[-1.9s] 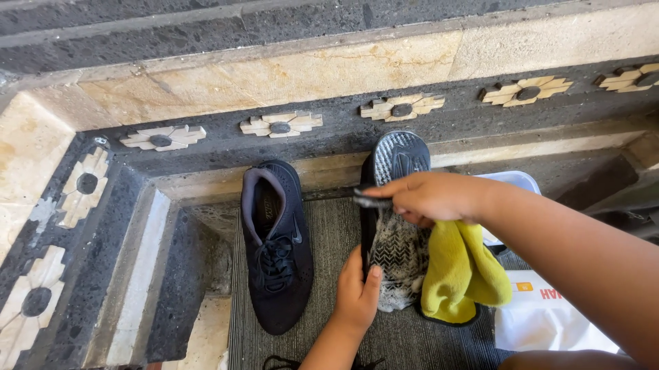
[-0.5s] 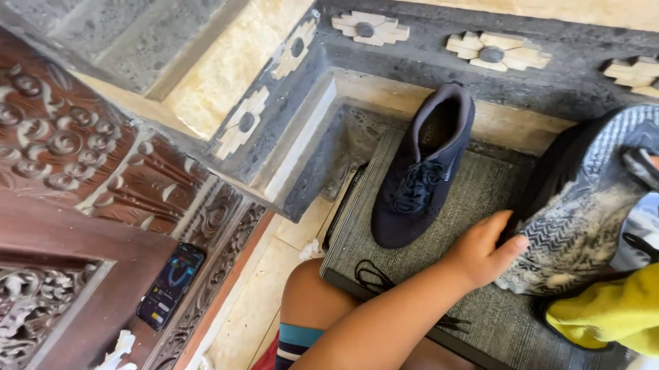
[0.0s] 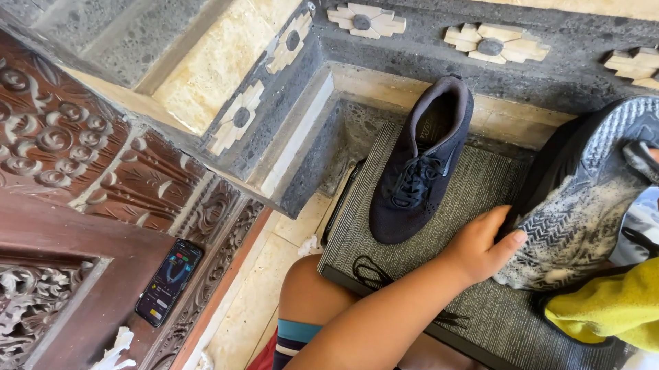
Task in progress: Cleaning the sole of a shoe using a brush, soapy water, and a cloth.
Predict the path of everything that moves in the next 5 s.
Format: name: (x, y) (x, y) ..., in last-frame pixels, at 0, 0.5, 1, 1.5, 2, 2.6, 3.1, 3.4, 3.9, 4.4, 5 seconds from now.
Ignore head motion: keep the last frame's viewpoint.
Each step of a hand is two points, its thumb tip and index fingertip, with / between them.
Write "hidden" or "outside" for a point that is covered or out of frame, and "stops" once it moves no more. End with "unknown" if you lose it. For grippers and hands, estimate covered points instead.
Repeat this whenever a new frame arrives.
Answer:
dark sneaker with soapy sole: (582, 197) (586, 196) (564, 195) (573, 207) (569, 202) (567, 202) (567, 205) (568, 204) (566, 204) (572, 205) (576, 204)
yellow cloth with black trim: hidden hidden (621, 289) (640, 301) (647, 291) (652, 286) (654, 287) (645, 292) (652, 289) stops
left hand: (527, 232)/(524, 211) (519, 235)/(515, 210) (513, 225)/(516, 204) (517, 234)/(519, 209) (516, 230)/(518, 207) (514, 230)/(517, 207) (514, 230)/(517, 208) (515, 231)/(519, 210) (514, 229)/(517, 209) (517, 230)/(521, 208) (521, 231)/(526, 209)

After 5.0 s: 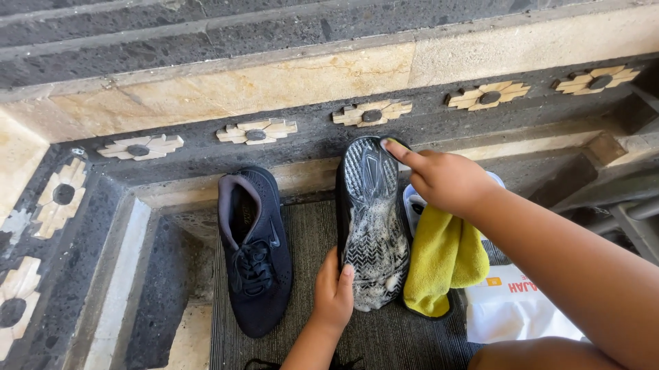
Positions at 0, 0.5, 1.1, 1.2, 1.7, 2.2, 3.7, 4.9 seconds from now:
yellow cloth with black trim: (443, 257) (444, 259) (444, 262) (444, 261) (442, 261) (443, 256) (440, 269) (441, 271)
right hand: (412, 176)/(387, 146) (419, 195)/(386, 175) (414, 207)/(381, 193) (419, 199)/(387, 183) (403, 200)/(371, 180) (403, 173)/(375, 144) (422, 218)/(385, 197) (416, 218)/(382, 204)

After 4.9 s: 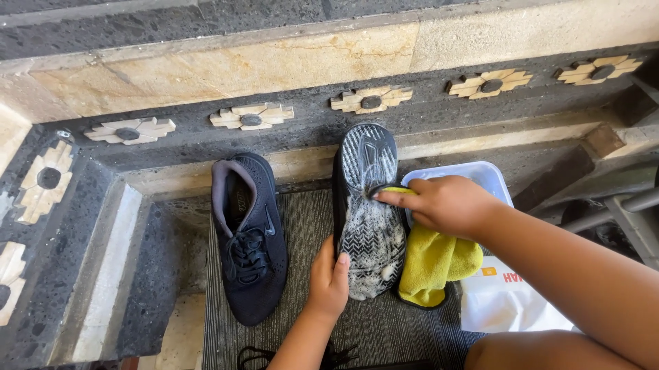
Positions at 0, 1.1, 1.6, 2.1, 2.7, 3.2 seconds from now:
yellow cloth with black trim: (437, 261) (439, 251) (438, 243) (438, 242) (437, 253) (436, 256)
left hand: (343, 254)/(345, 227) (343, 253)/(345, 227) (343, 254)/(346, 228) (342, 252)/(344, 227) (335, 250)/(329, 220) (337, 251)/(330, 219)
right hand: (413, 208)/(379, 194) (418, 182)/(389, 151) (412, 159)/(386, 125) (409, 152)/(384, 119) (439, 185)/(401, 179) (436, 200)/(400, 187)

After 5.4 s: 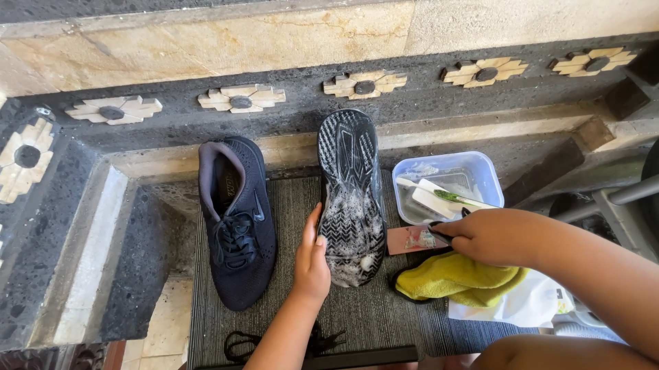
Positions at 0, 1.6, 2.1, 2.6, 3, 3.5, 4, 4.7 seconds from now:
yellow cloth with black trim: (461, 280) (451, 273) (448, 274) (458, 269) (442, 271) (432, 271) (420, 269) (424, 273)
right hand: (456, 238)/(440, 229) (461, 234)/(439, 212) (460, 237)/(451, 226) (456, 225)/(439, 200) (417, 220)/(389, 192) (392, 209)/(362, 186) (368, 204)/(344, 185) (368, 211)/(353, 196)

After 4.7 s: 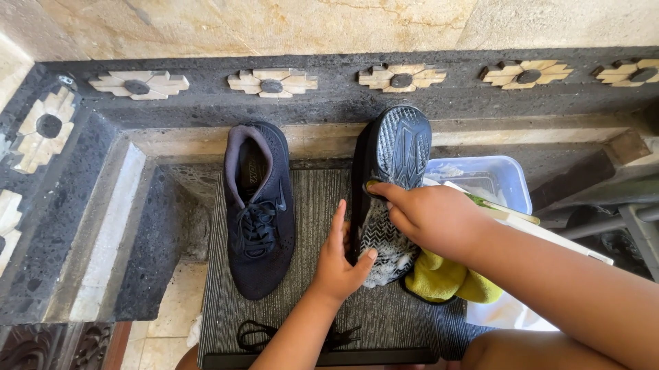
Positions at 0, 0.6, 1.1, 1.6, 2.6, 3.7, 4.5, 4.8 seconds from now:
yellow cloth with black trim: (449, 276) (450, 282) (441, 289) (441, 293) (478, 296) (482, 297) (470, 290) (464, 292)
left hand: (373, 251)/(345, 200) (372, 251)/(342, 201) (371, 251)/(334, 202) (371, 252)/(330, 203) (371, 246)/(331, 200) (372, 244)/(336, 195) (360, 241)/(350, 198) (355, 241)/(350, 200)
right hand: (395, 209)/(378, 192) (389, 216)/(371, 205) (377, 227)/(363, 216) (373, 236)/(359, 226) (467, 240)/(462, 200) (477, 247)/(463, 212) (445, 235)/(427, 190) (438, 238)/(398, 217)

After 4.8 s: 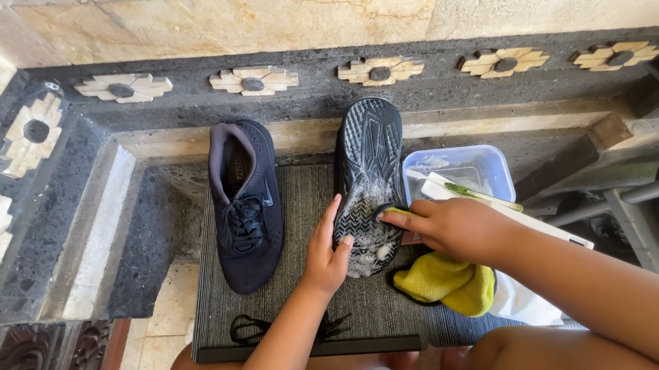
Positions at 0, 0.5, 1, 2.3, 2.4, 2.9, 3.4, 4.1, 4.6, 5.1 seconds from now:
left hand: (344, 234)/(338, 195) (333, 234)/(330, 197) (334, 235)/(332, 198) (335, 234)/(332, 197) (335, 234)/(332, 197) (334, 235)/(331, 198) (334, 235)/(331, 198) (333, 235)/(330, 198) (333, 234)/(331, 196) (327, 231)/(334, 196)
right hand: (425, 229)/(385, 210) (423, 235)/(387, 226) (420, 229)/(383, 217) (420, 213)/(389, 183) (422, 217)/(388, 188) (423, 237)/(382, 221) (415, 251)/(376, 245) (418, 216)/(379, 194) (397, 226)/(359, 204) (403, 228)/(364, 203)

